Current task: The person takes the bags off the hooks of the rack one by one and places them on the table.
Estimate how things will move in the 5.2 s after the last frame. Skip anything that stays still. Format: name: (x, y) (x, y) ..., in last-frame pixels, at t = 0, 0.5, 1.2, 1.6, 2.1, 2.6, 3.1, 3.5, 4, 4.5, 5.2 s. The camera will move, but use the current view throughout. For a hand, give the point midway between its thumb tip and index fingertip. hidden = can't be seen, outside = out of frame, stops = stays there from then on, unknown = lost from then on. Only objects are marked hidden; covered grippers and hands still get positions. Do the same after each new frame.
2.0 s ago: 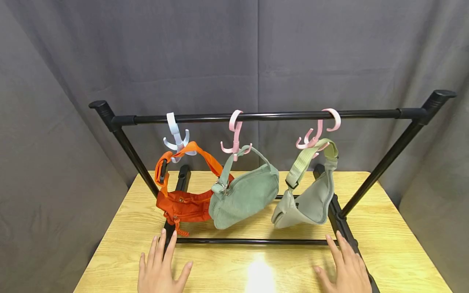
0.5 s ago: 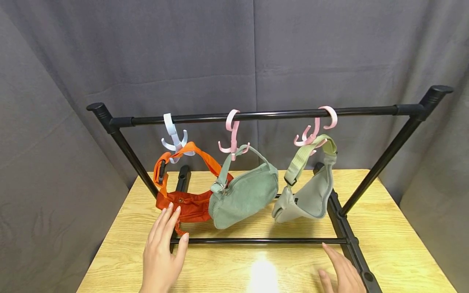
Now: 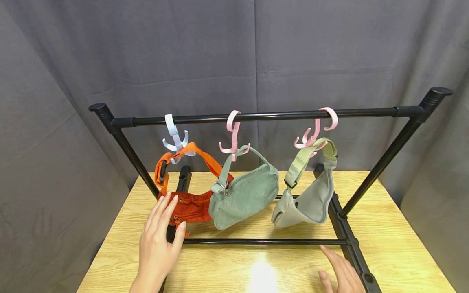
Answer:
left hand: (186, 205) (186, 197) (186, 185) (184, 179) (182, 173) (181, 161) (181, 145) (187, 129) (188, 122) (180, 117) (182, 122)
right hand: (315, 249) (312, 252) (309, 254) (308, 255) (307, 255) (305, 255) (305, 254) (303, 255) (303, 256) (301, 255) (295, 258)

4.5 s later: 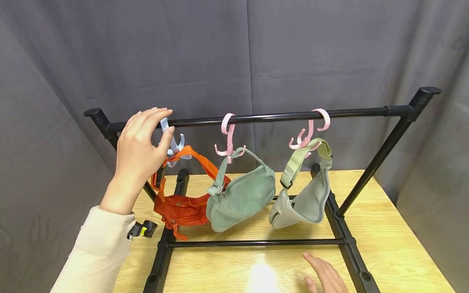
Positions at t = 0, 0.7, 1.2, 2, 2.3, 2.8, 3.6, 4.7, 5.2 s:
right hand: (299, 257) (293, 260) (284, 259) (260, 255) (256, 255) (242, 252) (228, 249) (208, 237) (203, 230)

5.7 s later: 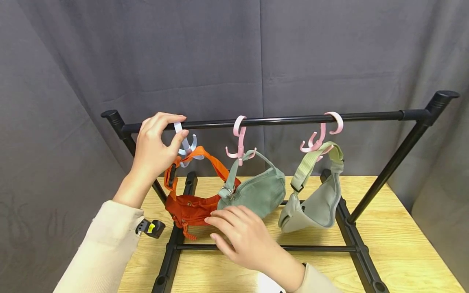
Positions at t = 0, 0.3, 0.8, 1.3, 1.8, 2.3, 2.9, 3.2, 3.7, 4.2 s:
right hand: (210, 222) (206, 222) (199, 216) (193, 213) (188, 204) (187, 193) (188, 177) (190, 171) (195, 162) (202, 156)

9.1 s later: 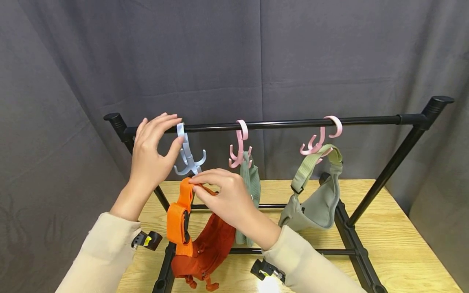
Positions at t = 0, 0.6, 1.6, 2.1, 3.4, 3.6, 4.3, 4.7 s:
orange waist bag: (204, 248) (204, 245) (203, 244) (201, 247) (194, 250) (189, 253) (176, 256) (173, 255)
left hand: (185, 130) (181, 147) (163, 210) (173, 239) (170, 256) (161, 255) (139, 246) (137, 237)
right hand: (195, 182) (196, 181) (196, 181) (191, 183) (192, 190) (193, 192) (198, 205) (199, 212)

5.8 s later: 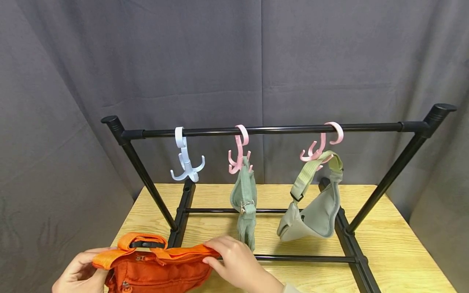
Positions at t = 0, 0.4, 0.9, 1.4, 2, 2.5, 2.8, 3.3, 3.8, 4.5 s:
orange waist bag: (159, 269) (157, 270) (156, 271) (159, 270) (168, 266) (176, 265) (179, 266) (181, 267) stops
left hand: (119, 248) (118, 247) (115, 243) (113, 238) (127, 227) (135, 229) (140, 231) (142, 235) (142, 238) (137, 242)
right hand: (206, 246) (208, 251) (212, 256) (216, 256) (224, 254) (229, 249) (232, 246) stops

